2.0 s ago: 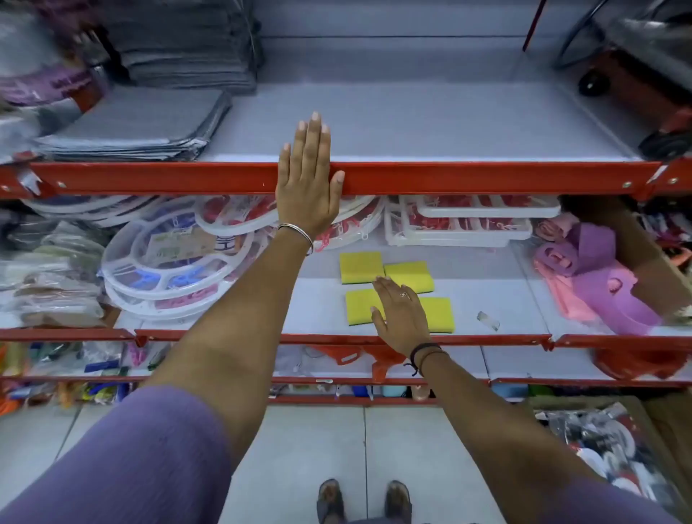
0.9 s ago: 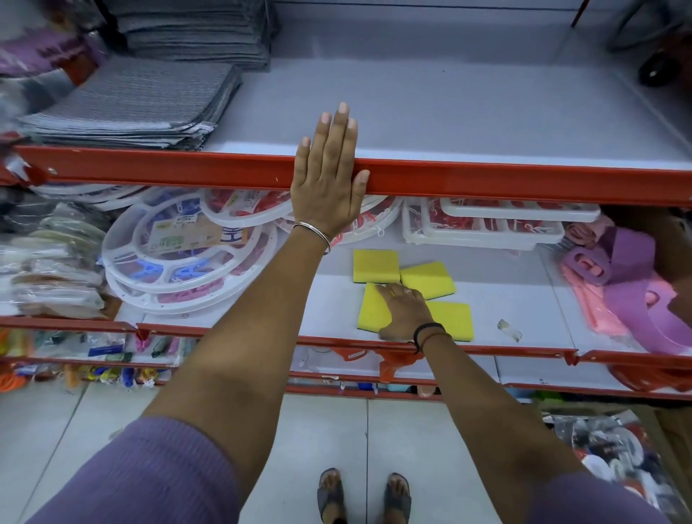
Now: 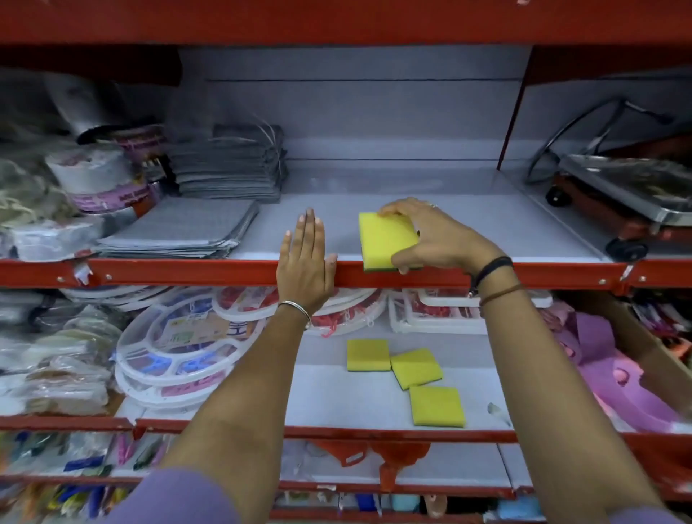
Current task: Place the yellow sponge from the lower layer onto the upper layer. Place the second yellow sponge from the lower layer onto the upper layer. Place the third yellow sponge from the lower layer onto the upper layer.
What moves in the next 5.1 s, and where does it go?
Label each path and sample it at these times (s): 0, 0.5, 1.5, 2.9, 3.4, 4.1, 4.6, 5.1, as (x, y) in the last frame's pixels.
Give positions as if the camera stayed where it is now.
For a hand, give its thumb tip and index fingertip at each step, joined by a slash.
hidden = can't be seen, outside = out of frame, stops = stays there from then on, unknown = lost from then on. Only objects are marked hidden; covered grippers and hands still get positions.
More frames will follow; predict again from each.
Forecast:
yellow sponge: (389, 240) (347, 233) stops
yellow sponge: (437, 406) (437, 406) (426, 401) (402, 237) (391, 232) stops
yellow sponge: (416, 367) (416, 367) (416, 367) (416, 367) (416, 367) (428, 345) (417, 373) (414, 387)
right hand: (394, 267)/(380, 215) (352, 250)/(345, 217) (415, 423)/(423, 384) (406, 268)/(399, 218) (399, 247)/(393, 221) (417, 352)/(428, 345) (404, 391)/(417, 377) (411, 410)/(413, 367)

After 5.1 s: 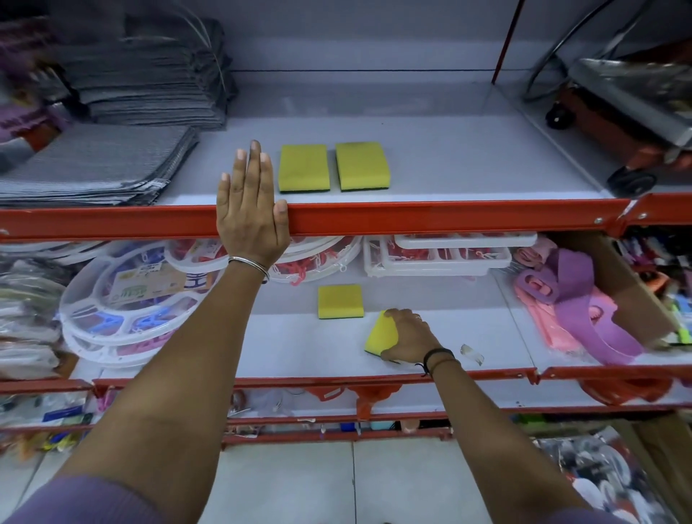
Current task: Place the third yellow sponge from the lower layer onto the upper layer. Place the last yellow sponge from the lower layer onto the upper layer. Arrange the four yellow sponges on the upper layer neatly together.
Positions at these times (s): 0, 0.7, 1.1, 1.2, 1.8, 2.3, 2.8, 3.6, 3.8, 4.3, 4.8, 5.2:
yellow sponge: (304, 167) (304, 167) (304, 167) (304, 167) (304, 167) (304, 167) (304, 167) (304, 167) (304, 167) (304, 167) (295, 179) (289, 186)
yellow sponge: (362, 165) (362, 165) (362, 165) (362, 165) (362, 165) (362, 165) (362, 165) (362, 165) (362, 165) (362, 165) (349, 176) (335, 184)
yellow sponge: (386, 335) (425, 164) (416, 161) (413, 161) (418, 164) stops
yellow sponge: (341, 301) (341, 301) (341, 301) (341, 301) (341, 301) (334, 302) (358, 314) (487, 152) (476, 161) stops
left hand: (276, 192)/(257, 151) (274, 195)/(260, 162) (275, 193)/(259, 158) (274, 193)/(258, 157) (275, 194)/(260, 154) (276, 195)/(260, 154) (276, 193)/(260, 153) (274, 202)/(256, 170) (274, 200)/(259, 167) (297, 164)/(282, 145) (296, 173)/(296, 155) (287, 188)/(289, 171)
right hand: (382, 358)/(387, 313) (425, 202)/(407, 131) (419, 178)/(405, 140) (419, 178)/(403, 145) (331, 296)/(330, 291) (335, 318)/(341, 283) (340, 316)/(377, 288) (460, 135)/(512, 135) (449, 150)/(489, 156) (374, 149)/(378, 123) (358, 170)/(348, 158) (347, 190)/(338, 175)

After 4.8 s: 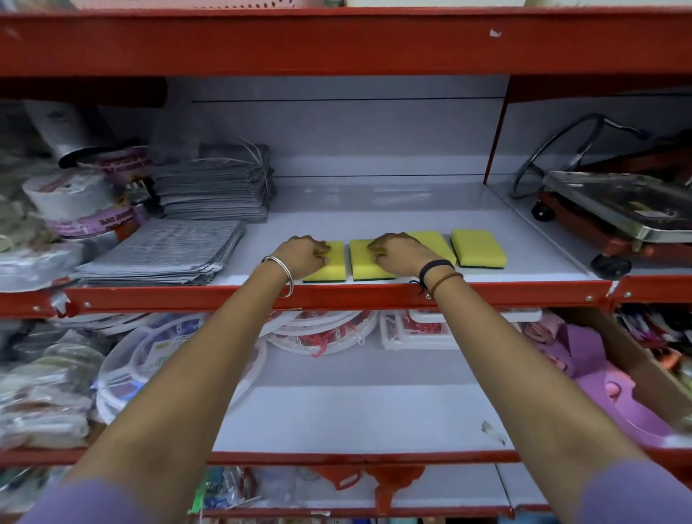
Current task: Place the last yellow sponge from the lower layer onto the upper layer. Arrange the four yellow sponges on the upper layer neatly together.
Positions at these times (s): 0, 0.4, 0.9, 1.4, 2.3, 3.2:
yellow sponge: (371, 260) (360, 267) stops
yellow sponge: (431, 246) (431, 246) (431, 246) (431, 246) (412, 267) (407, 265)
yellow sponge: (478, 248) (478, 248) (478, 248) (474, 247) (454, 263) (446, 265)
left hand: (327, 258)/(327, 244) (321, 271)/(322, 256) (321, 275)/(328, 260) (384, 237)/(387, 233) (410, 270)/(412, 253) (402, 273)/(406, 258)
right hand: (378, 256)/(369, 246) (370, 272)/(361, 259) (367, 273)/(359, 261) (447, 240)/(445, 231) (472, 262)/(457, 254) (465, 272)/(446, 260)

